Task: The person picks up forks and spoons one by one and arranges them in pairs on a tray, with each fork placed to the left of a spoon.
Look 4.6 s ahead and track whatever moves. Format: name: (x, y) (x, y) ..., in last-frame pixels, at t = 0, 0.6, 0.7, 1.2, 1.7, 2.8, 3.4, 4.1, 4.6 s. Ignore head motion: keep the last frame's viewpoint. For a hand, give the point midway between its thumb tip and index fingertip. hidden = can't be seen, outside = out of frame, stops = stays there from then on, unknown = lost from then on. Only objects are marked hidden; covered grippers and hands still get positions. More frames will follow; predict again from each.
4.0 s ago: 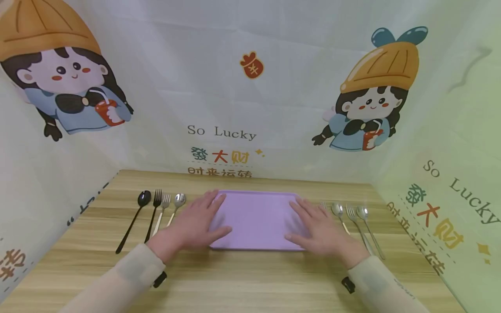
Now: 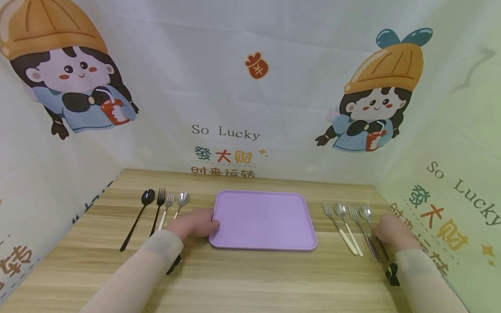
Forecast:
all-metal silver spoon: (375, 234) (375, 234) (375, 234) (377, 235) (376, 234) (377, 230) (366, 220) (359, 217) (338, 213)
right hand: (365, 227) (364, 228) (363, 228) (361, 228) (360, 229) (363, 223) (353, 215) (347, 213) (328, 210)

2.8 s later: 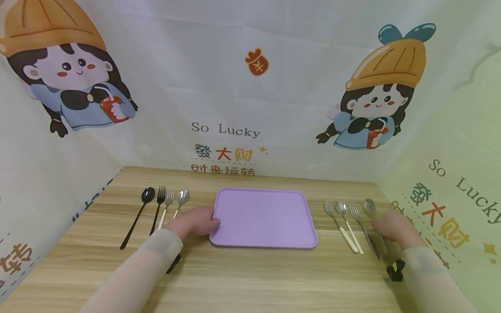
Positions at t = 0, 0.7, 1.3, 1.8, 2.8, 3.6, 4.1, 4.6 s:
all-metal silver spoon: (378, 229) (367, 218) (359, 215) (339, 212) (309, 220) (306, 222) stops
right hand: (364, 222) (354, 213) (348, 211) (329, 208) (301, 214) (296, 217) (298, 214) (314, 210)

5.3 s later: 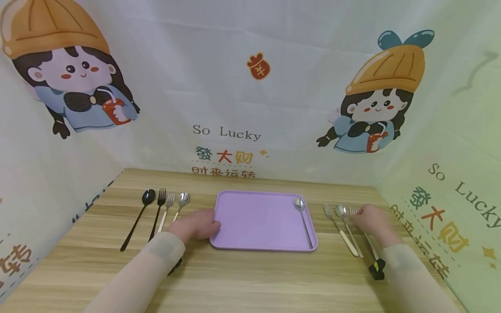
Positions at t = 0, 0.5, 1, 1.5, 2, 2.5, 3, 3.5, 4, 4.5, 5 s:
all-metal silver fork: (366, 237) (365, 235) (365, 235) (366, 235) (366, 235) (365, 234) (363, 231) (354, 221) (341, 215) (322, 212) (306, 216)
right hand: (341, 216) (349, 221) (352, 225) (351, 226) (351, 226) (350, 226) (348, 223) (338, 216) (328, 210) (311, 208) (296, 211)

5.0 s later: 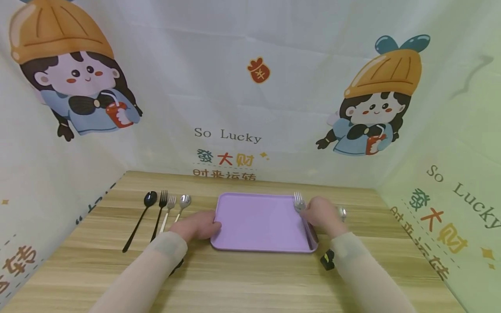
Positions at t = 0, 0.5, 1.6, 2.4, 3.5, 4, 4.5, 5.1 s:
all-metal silver fork: (306, 217) (298, 221) (296, 224) stops
cream-handled spoon: (346, 222) (346, 222) (346, 222) hidden (352, 234) stops
right hand: (296, 212) (288, 215) (289, 216) (318, 214) (336, 225) stops

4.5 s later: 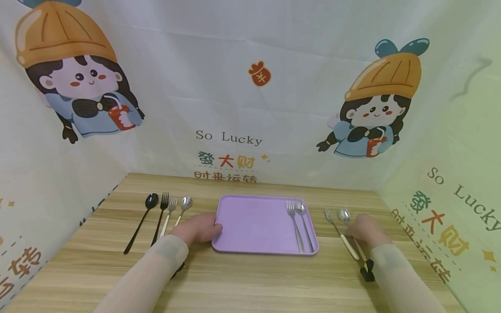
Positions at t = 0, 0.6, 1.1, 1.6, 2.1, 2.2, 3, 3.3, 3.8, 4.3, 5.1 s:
cream-handled spoon: (353, 237) (354, 237) (355, 237) (356, 237) (355, 235) (354, 232) (325, 220) (314, 220) (299, 225) (292, 226) (286, 227)
right hand: (339, 229) (338, 229) (339, 228) (338, 228) (337, 227) (335, 225) (313, 216) (300, 215) (286, 217) (279, 219) (277, 220)

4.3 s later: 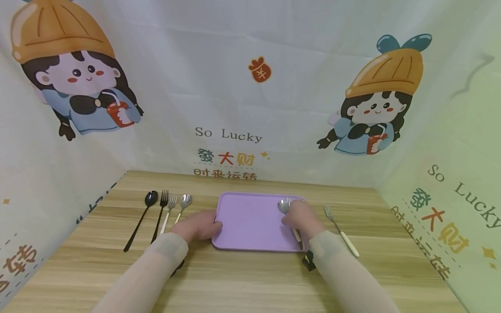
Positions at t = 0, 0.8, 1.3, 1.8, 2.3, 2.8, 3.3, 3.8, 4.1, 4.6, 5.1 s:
right hand: (279, 217) (277, 218) (282, 214) (304, 211) (325, 216) (330, 223) (330, 228) (330, 232) (329, 231) (328, 230) (325, 227)

